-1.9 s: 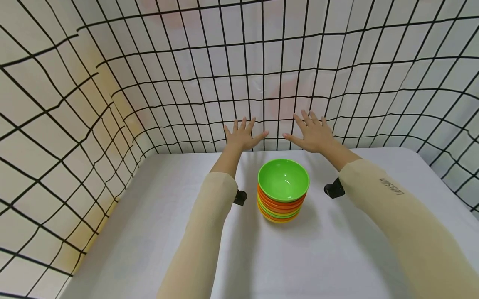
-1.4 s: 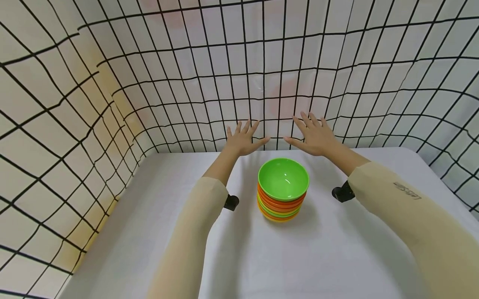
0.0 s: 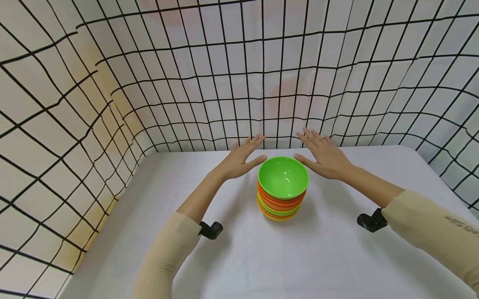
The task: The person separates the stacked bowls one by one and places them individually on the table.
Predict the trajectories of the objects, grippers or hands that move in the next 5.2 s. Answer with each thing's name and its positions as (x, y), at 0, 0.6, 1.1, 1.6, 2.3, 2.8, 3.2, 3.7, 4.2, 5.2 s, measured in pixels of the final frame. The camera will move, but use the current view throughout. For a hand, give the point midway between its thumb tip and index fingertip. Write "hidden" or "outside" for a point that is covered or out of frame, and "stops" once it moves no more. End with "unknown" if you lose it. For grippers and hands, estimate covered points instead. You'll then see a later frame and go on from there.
green plastic bowl: (284, 178) (284, 178) (284, 178) (284, 178) (284, 177) (284, 177) (284, 178) (284, 177) (284, 172) (279, 136)
left hand: (269, 146) (268, 156) (274, 172) (279, 177) stops
right hand: (299, 146) (299, 161) (292, 175) (292, 178) (292, 178) (291, 178) (290, 178) (290, 178) (291, 174) (286, 137)

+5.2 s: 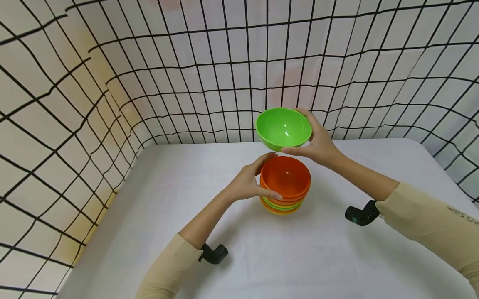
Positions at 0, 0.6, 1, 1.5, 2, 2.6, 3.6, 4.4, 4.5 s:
green plastic bowl: (284, 130) (281, 126) (277, 129) (274, 138) (271, 146) stops
right hand: (290, 130) (287, 127) (283, 129) (280, 139) (278, 146) (279, 148) (290, 144) (295, 142) (296, 146)

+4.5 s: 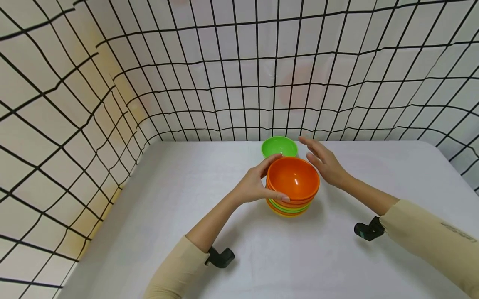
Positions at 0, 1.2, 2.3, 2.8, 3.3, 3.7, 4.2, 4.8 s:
right hand: (304, 146) (300, 178) stops

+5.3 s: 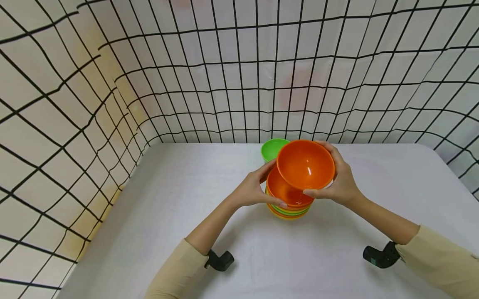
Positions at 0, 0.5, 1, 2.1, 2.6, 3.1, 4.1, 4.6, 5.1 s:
orange plastic bowl: (305, 165) (322, 155) (336, 150) (326, 141) (323, 142) (319, 144) (328, 152) stops
right hand: (312, 166) (327, 156) (341, 150) (332, 142) (327, 140) (324, 144) (333, 151) (335, 153) (341, 147)

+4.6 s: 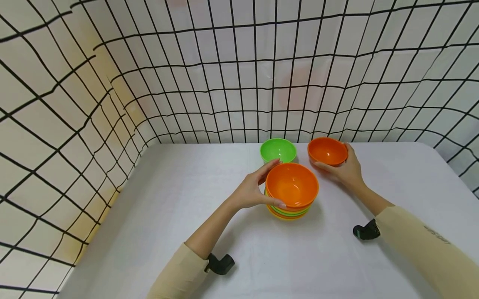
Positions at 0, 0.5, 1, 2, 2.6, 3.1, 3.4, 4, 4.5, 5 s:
orange plastic bowl: (292, 185) (292, 185) (292, 185) (292, 185) (292, 185) (292, 185) (292, 184) (291, 185) (294, 179) (301, 172)
right hand: (335, 152) (341, 147) (335, 147) (312, 165) (305, 175) (301, 182) (299, 184) (299, 185) (302, 179) (309, 172)

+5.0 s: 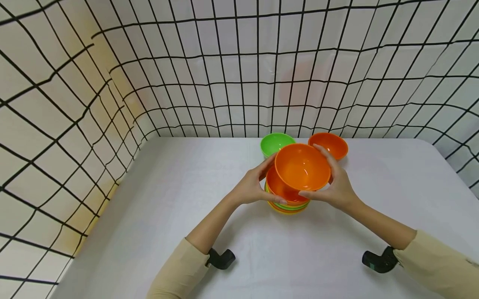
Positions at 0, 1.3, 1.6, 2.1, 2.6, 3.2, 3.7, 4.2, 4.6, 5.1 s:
orange plastic bowl: (302, 168) (346, 164) (349, 163) (370, 158) (393, 154) (390, 145) (384, 145) (377, 147) (372, 148) (371, 149)
right hand: (310, 168) (353, 167) (356, 166) (376, 160) (399, 154) (397, 145) (393, 146) (386, 145) (381, 144) (377, 149)

